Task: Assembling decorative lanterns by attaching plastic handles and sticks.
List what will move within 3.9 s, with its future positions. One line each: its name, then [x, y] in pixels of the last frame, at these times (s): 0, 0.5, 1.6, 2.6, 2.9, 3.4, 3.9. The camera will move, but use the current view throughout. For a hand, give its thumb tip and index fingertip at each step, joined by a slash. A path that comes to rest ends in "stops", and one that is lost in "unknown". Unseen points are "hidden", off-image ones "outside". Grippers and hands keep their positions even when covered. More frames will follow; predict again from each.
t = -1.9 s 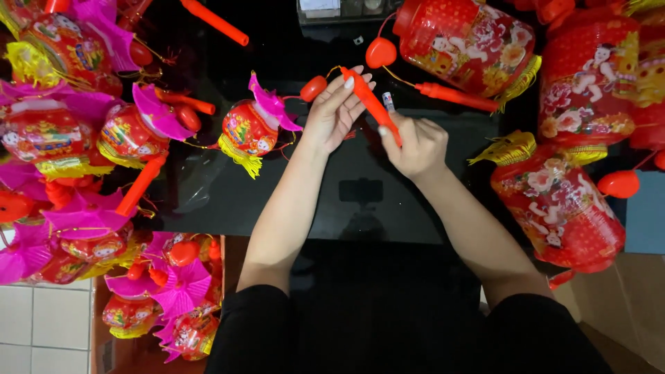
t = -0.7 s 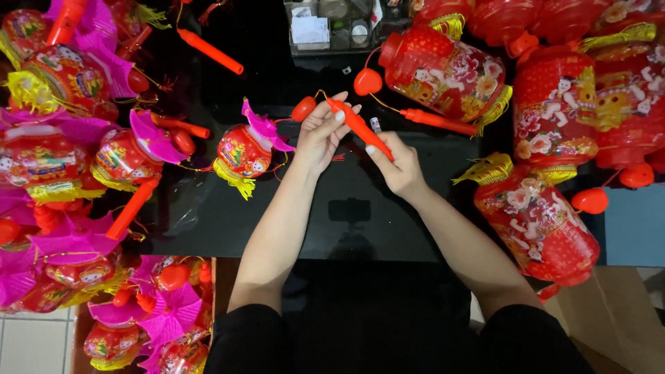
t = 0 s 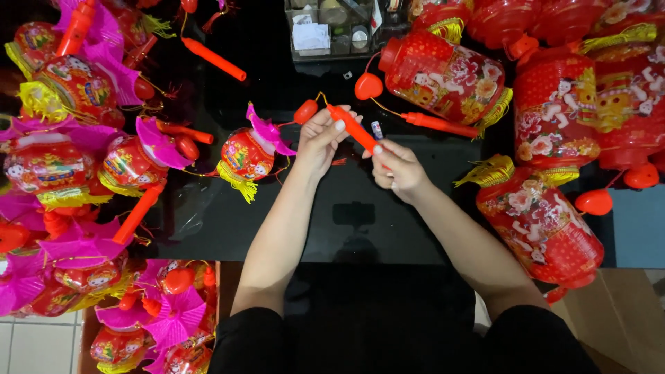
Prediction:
right hand: [377, 150]/[371, 156] [371, 152]/[363, 157] [362, 156]/[371, 144] [367, 154]/[374, 140] stops

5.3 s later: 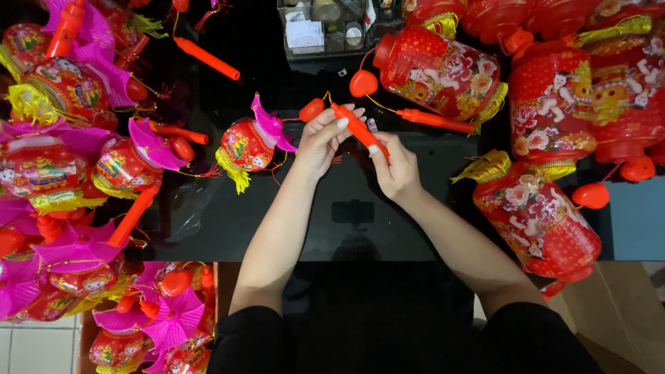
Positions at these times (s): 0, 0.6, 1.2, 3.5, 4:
small red lantern with pink roof and yellow fringe: [248, 144] [250, 151] [260, 232] [152, 358] [152, 358]
red plastic lantern handle: [359, 132] [375, 142] [360, 178] [113, 290] [113, 290]
red plastic lantern handle: [208, 58] hidden hidden hidden [200, 158]
left hand: [347, 121]/[353, 104] [365, 148]/[365, 125] [299, 293]/[229, 233] unknown
right hand: [373, 149]/[371, 138] [374, 162]/[376, 144] [335, 225]/[335, 198] [293, 155]/[291, 130] [281, 171]/[315, 116]

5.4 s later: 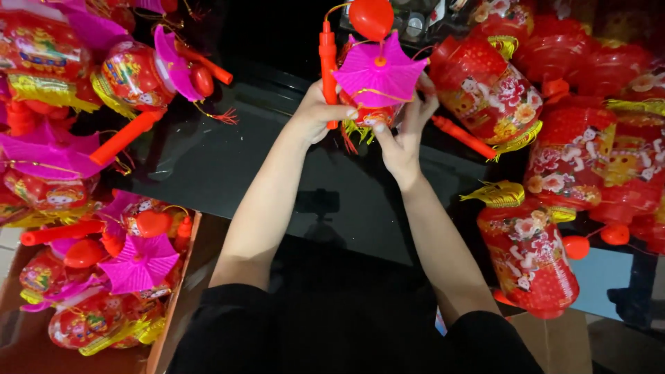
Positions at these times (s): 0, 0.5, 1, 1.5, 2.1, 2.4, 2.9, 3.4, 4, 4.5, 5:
small red lantern with pink roof and yellow fringe: [376, 96] [376, 96] [373, 95] [372, 108] [376, 115] [372, 118] [374, 149] [367, 117] [392, 105] [392, 108] [377, 87]
red plastic lantern handle: [328, 73] [333, 70] [322, 66] [323, 74] [333, 81] [326, 81] [342, 103] [325, 87] [350, 95] [337, 81] [330, 73]
left hand: [358, 118]/[356, 83] [377, 128]/[349, 100] [355, 117]/[344, 90] [345, 134]/[327, 106] [358, 140]/[333, 110] [345, 142]/[324, 110] [344, 158]/[332, 127] [339, 127]/[350, 108] [372, 119]/[370, 106] [364, 130]/[348, 107] [369, 114]/[366, 93]
right hand: [374, 122]/[409, 79] [393, 110]/[398, 99] [399, 121]/[401, 113] [464, 106]/[428, 89] [408, 108]/[409, 104] [427, 104]/[415, 104] [397, 119]/[393, 116] [430, 104]/[417, 82] [382, 119]/[435, 76] [394, 119]/[450, 74] [370, 122]/[377, 92]

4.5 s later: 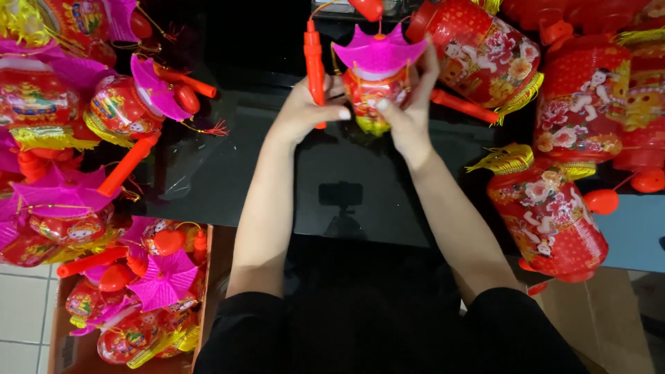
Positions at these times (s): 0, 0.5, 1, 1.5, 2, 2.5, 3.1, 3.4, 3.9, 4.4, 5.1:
small red lantern with pink roof and yellow fringe: [375, 88] [357, 69] [344, 56] [340, 56] [336, 55] [351, 70] [332, 53] [323, 50] [345, 58] [314, 42] [363, 78]
red plastic lantern handle: [314, 71] [305, 64] [298, 65] [295, 64] [283, 61] [301, 67] [281, 61] [273, 61] [294, 65] [267, 62] [310, 70]
left hand: [351, 115]/[331, 96] [352, 99]/[346, 78] [342, 84]/[335, 64] [330, 79]/[326, 56] [329, 86]/[316, 62] [347, 98]/[331, 75] [327, 83]/[313, 63] [319, 77]/[303, 58] [344, 84]/[326, 69] [313, 68]/[295, 64] [358, 105]/[337, 86]
right hand: [378, 99]/[429, 40] [355, 106]/[359, 74] [352, 107]/[348, 125] [347, 117]/[351, 138] [375, 128]/[368, 128] [363, 133]/[338, 113] [358, 131]/[336, 126] [357, 123]/[356, 128] [361, 95]/[370, 105] [348, 117]/[354, 128] [352, 117]/[365, 117]

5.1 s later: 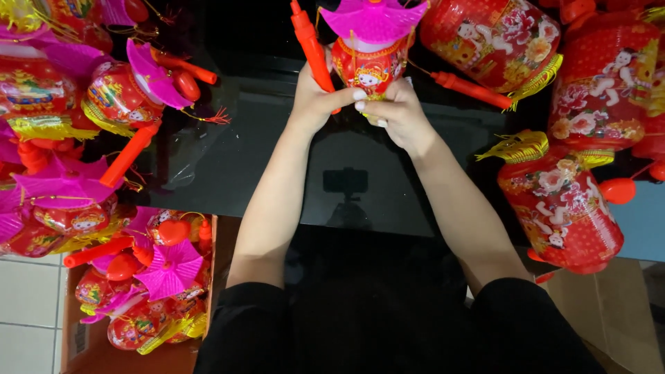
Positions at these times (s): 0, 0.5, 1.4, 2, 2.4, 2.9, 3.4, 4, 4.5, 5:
small red lantern with pink roof and yellow fringe: [369, 62] [337, 36] [389, 71] [342, 58] [303, 43] [285, 102] [231, 96] stops
red plastic lantern handle: [313, 54] [280, 44] [411, 100] [423, 81] [426, 74] [395, 89] [401, 119] [398, 114] [370, 87] [378, 83]
left hand: [364, 91]/[341, 71] [350, 64]/[316, 35] [354, 73]/[352, 63] [319, 67]/[337, 49] [283, 45]/[294, 27] [300, 105]/[247, 87] [395, 125]/[385, 132] [386, 91]/[397, 76] [346, 61]/[354, 49] [351, 60]/[355, 46]
right hand: [357, 104]/[371, 104] [380, 81]/[388, 65] [412, 85]/[432, 47] [418, 59]/[419, 42] [440, 46]/[408, 43] [398, 67]/[372, 58] [404, 103]/[385, 113] [398, 103]/[386, 110] [396, 107]/[386, 122] [398, 105]/[396, 106]

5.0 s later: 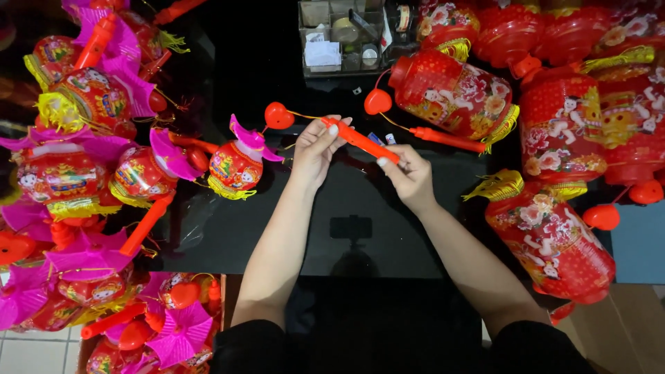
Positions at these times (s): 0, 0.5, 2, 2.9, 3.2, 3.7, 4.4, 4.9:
red plastic lantern handle: [363, 142] [367, 141] [366, 140] [370, 143] [368, 148] [383, 145] [333, 135] [341, 139]
blue and white battery: [375, 139] [375, 139] [375, 139] [375, 139] [375, 139] [375, 139] [375, 139] [373, 157]
left hand: [337, 127]/[340, 115] [338, 128]/[340, 118] [338, 127]/[339, 118] [341, 133]/[343, 124] [336, 132]/[341, 125] [322, 124]/[324, 124] [332, 128]/[337, 126] [355, 141]/[350, 133]
right hand: [382, 159]/[381, 160] [388, 156]/[386, 152] [392, 154]/[395, 141] [393, 156]/[393, 146] [386, 165]/[392, 156] [390, 160]/[400, 158] [371, 157]/[380, 137] [379, 161]/[379, 155]

